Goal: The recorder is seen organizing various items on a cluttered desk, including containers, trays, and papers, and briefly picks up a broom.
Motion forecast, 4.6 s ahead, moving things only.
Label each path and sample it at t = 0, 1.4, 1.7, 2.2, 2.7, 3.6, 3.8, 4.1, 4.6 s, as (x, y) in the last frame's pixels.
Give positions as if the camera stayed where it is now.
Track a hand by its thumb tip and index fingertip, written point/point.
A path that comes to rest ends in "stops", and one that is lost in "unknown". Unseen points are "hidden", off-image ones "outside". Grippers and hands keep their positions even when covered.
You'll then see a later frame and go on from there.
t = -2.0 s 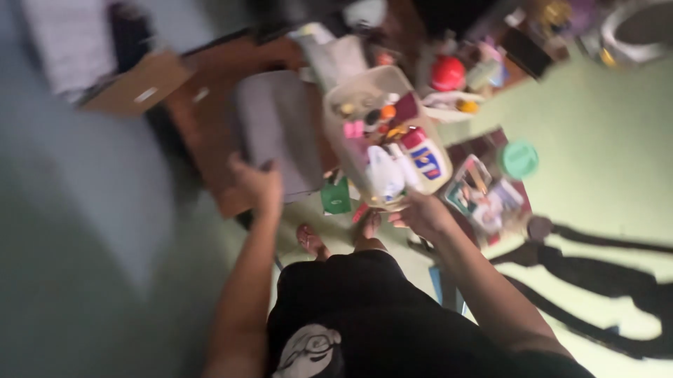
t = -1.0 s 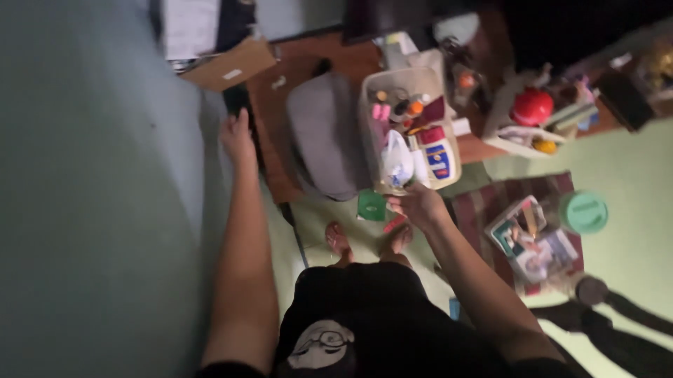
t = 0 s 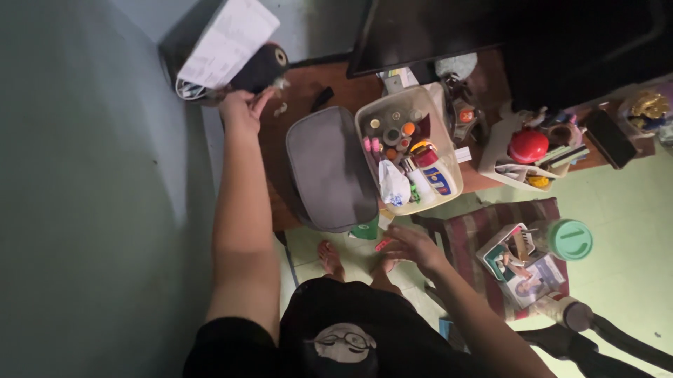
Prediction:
cardboard box with papers, cables and black thread spool: (229, 58) (450, 214) (485, 278) (519, 370) outside (556, 361) (561, 361) outside outside
left hand: (249, 93)/(249, 88) (381, 219)/(386, 210) (406, 255)/(409, 245) (439, 328)/(448, 309) (495, 337)/(504, 329) (498, 320)/(495, 316) (491, 320)/(493, 311) (481, 327)/(481, 305) (471, 300)/(470, 284)
right hand: (402, 227)/(391, 227) (481, 259)/(494, 259) (504, 321)/(523, 306) outside outside outside (550, 376)/(564, 376) (570, 377)/outside (528, 284)/(533, 269)

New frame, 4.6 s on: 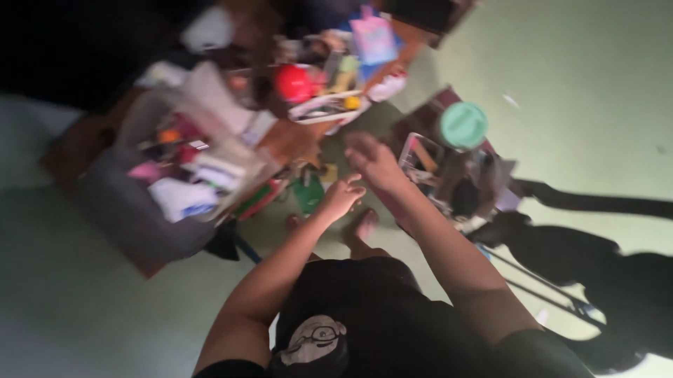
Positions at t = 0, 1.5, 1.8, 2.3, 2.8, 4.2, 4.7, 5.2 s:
translucent plastic tub of toiletries: (189, 163) (297, 253) (375, 272) (433, 264) (466, 188) hidden hidden hidden
left hand: (363, 190)/(361, 177) (262, 271)/(279, 252) (334, 285)/(349, 269) (407, 262)/(409, 235) (405, 236)/(386, 189) (456, 36)/outside (457, 41)/(440, 10) (459, 43)/(435, 8)
right hand: (354, 151)/(355, 135) (354, 292)/(346, 278) (397, 313)/(387, 301) (435, 311)/(424, 300) (465, 252)/(450, 245) unknown

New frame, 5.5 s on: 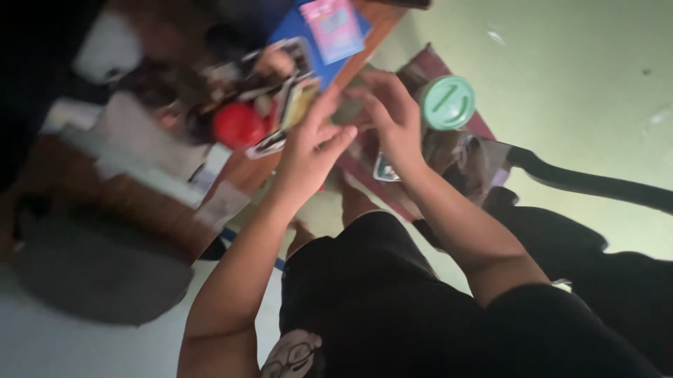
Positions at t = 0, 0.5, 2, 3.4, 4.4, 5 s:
gray zippered pouch: (102, 268) (136, 200) (302, 196) (498, 86) (456, 83) (481, 186)
left hand: (351, 133)/(331, 88) (160, 228)/(137, 216) (290, 209)/(282, 205) (375, 205)/(362, 194) (376, 206)/(363, 198) (383, 212)/(375, 201)
right hand: (368, 93)/(364, 75) (215, 223)/(205, 201) (314, 262)/(315, 251) (492, 108)/(507, 107) (456, 93)/(482, 82) (507, 188)/(500, 174)

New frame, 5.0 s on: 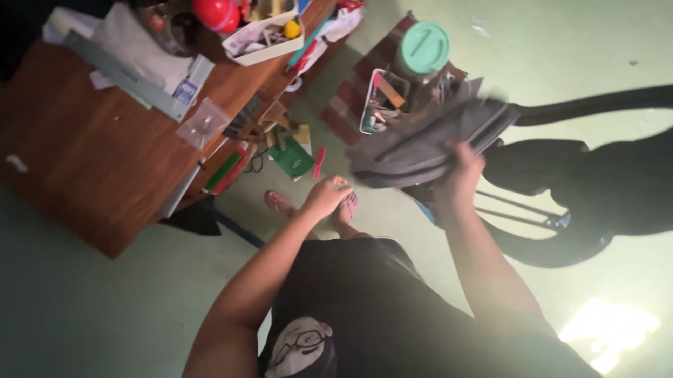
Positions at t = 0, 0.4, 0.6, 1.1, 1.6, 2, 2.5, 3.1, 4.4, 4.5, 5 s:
gray zippered pouch: (431, 145) (403, 194) (415, 182) (414, 161) (424, 154) (427, 145) (410, 150) (431, 165) stops
left hand: (351, 188)/(343, 181) (338, 220)/(327, 218) (338, 227)/(329, 220) (347, 217)/(341, 211) (349, 214)/(341, 209) (349, 210)/(342, 206) (344, 202)/(338, 199) (301, 185)/(298, 180) (107, 174)/(84, 179) (118, 170)/(90, 174) (178, 203)/(192, 207)
right hand: (454, 146)/(449, 137) (423, 197)/(418, 191) (429, 181)/(424, 182) (421, 157)/(406, 156) (454, 163)/(448, 160) (449, 150)/(448, 152) (416, 142)/(402, 149) (299, 169)/(299, 166) (173, 154)/(170, 145) (166, 157)/(153, 148) (157, 137)/(129, 121)

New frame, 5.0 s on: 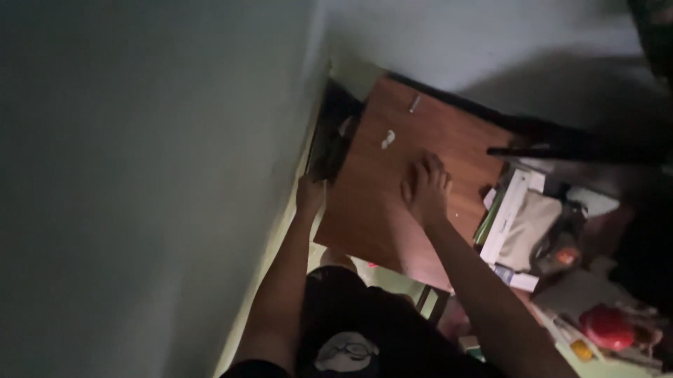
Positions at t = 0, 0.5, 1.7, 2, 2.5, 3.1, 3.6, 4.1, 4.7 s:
thin dark glass pane: (321, 142) (310, 140) (266, 282) outside outside hidden hidden hidden hidden
left hand: (323, 178)/(317, 187) (324, 158)/(316, 150) (307, 277)/(299, 264) (292, 347)/(289, 339) outside (264, 369)/(261, 362) (331, 357)/(335, 333) outside/(379, 366) outside
right hand: (404, 185)/(418, 162) (389, 212)/(399, 190) (375, 256)/(373, 234) (312, 340)/(304, 312) outside (320, 367)/(324, 350) (357, 358)/(363, 346) outside outside

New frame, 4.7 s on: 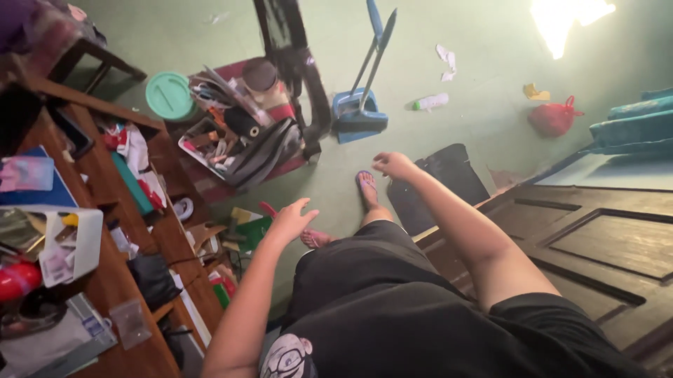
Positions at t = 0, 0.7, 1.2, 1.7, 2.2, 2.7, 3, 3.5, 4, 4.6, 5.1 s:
blue broom with metal handle: (374, 71) (374, 71) (405, 75) (413, 87) (358, 201) outside outside outside outside outside outside
left hand: (316, 212)/(307, 198) (374, 186)/(358, 179) (367, 182)/(352, 177) (370, 180)/(353, 176) (374, 196)/(346, 189) (266, 296)/(263, 296) (208, 348)/(207, 352) (158, 355)/(154, 366) (184, 324)/(180, 332) (198, 335)/(196, 336) (217, 352)/(219, 350)
right hand: (373, 166)/(375, 160) (398, 86)/(404, 58) (401, 81)/(404, 61) (413, 94)/(415, 82) (368, 204)/(353, 194) (277, 290)/(284, 305) (291, 293)/(266, 300) (249, 355)/(203, 362) (252, 350)/(216, 347) outside outside

